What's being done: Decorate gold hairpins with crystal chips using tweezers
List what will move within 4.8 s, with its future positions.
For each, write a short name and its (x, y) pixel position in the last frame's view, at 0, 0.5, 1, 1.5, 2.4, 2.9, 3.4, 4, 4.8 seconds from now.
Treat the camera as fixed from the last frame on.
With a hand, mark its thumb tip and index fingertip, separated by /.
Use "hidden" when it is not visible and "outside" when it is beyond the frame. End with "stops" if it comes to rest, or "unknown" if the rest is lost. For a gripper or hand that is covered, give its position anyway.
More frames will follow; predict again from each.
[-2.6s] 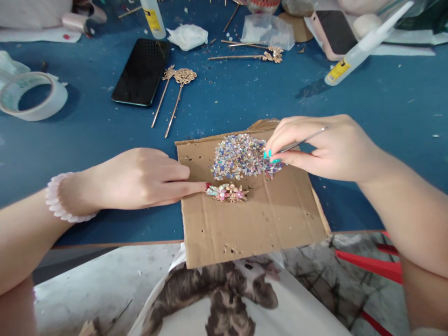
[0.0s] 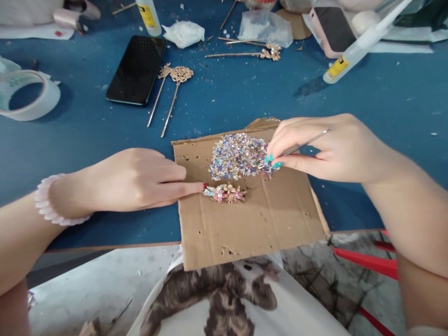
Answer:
metal tweezers: (298, 147) (301, 146) (301, 147) (295, 156) (294, 156) (283, 183) (281, 194) (281, 195) (280, 197)
left hand: (181, 188)/(204, 185) (180, 189)/(205, 185) (180, 187)/(206, 186) (181, 186)/(206, 185) (180, 187)/(205, 184) (174, 180)/(203, 184) (164, 175)/(200, 184) (168, 176)/(198, 182) (163, 175)/(199, 187)
right hand: (272, 161)/(274, 165) (274, 160)/(275, 163) (273, 159)/(275, 163) (271, 167)/(272, 171) (269, 169)/(271, 172) (258, 196)/(263, 198) (259, 208)/(267, 211) (257, 209)/(266, 211) (257, 210)/(264, 214)

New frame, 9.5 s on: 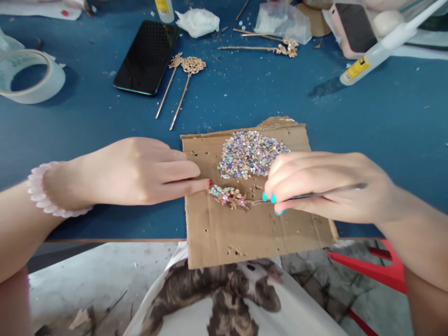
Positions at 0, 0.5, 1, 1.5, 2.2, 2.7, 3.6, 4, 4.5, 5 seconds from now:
metal tweezers: (308, 195) (289, 192) (287, 194) (288, 195) (287, 198) (289, 196) (303, 160) (298, 161) (301, 159) (315, 146)
left hand: (180, 172)/(203, 182) (193, 188)/(210, 188) (193, 186)/(211, 187) (190, 186)/(210, 187) (189, 186)/(209, 191) (190, 186)/(209, 190) (190, 185)/(208, 187) stops
right hand: (273, 209)/(283, 211) (256, 205)/(261, 204) (254, 204)/(259, 205) (256, 205)/(262, 206) (255, 206)/(259, 209) (254, 206)/(258, 208) (271, 171)/(275, 175) (269, 168)/(274, 174) (270, 167)/(273, 172) (282, 157)/(284, 160)

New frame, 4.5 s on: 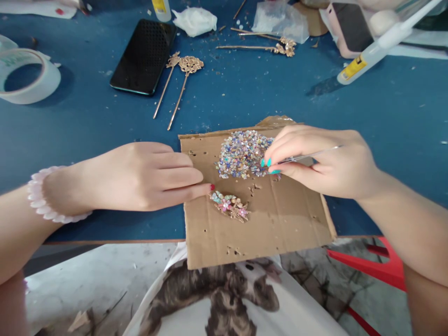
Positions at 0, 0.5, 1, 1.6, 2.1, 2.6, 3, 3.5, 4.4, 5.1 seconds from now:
metal tweezers: (299, 158) (312, 145) (316, 146) (310, 149) stops
right hand: (269, 167)/(271, 172) (281, 156)/(283, 160) (282, 157)/(284, 161) (278, 158)/(279, 163) (277, 157)/(278, 164) (278, 157)/(278, 163) stops

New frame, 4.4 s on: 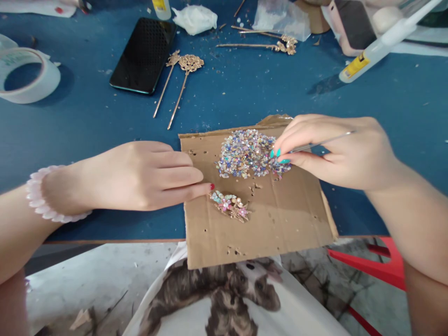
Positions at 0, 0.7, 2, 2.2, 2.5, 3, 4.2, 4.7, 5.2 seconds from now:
metal tweezers: (311, 146) (311, 145) (288, 198) (287, 198) (288, 200) (289, 200) (296, 159) (291, 156) (291, 154)
right hand: (279, 155)/(281, 160) (280, 155)/(281, 159) (254, 207)/(259, 213) (254, 207)/(258, 212) (255, 208)/(258, 213) (254, 208)/(262, 213) (260, 168)/(264, 172) (261, 163)/(264, 168) (259, 161)/(264, 165)

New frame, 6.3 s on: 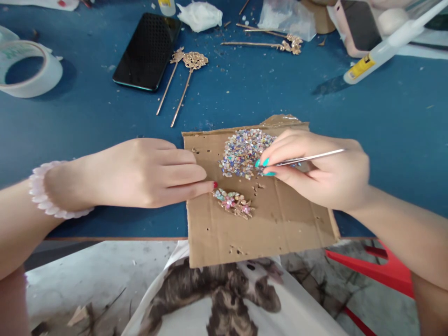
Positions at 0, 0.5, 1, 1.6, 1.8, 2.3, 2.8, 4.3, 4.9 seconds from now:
metal tweezers: (299, 161) (298, 186) (294, 195) (296, 197) (297, 198) (297, 198) (295, 197) (282, 159) (273, 155)
gold hair ornament with pink and blue crystals: (233, 203) (234, 192) stops
right hand: (262, 168)/(267, 171) (260, 191)/(265, 198) (257, 196)/(261, 198) (259, 195)/(264, 202) (258, 196)/(263, 202) (259, 195)/(265, 202) (259, 194)/(263, 202) (247, 163)/(248, 168) (243, 160)/(242, 162)

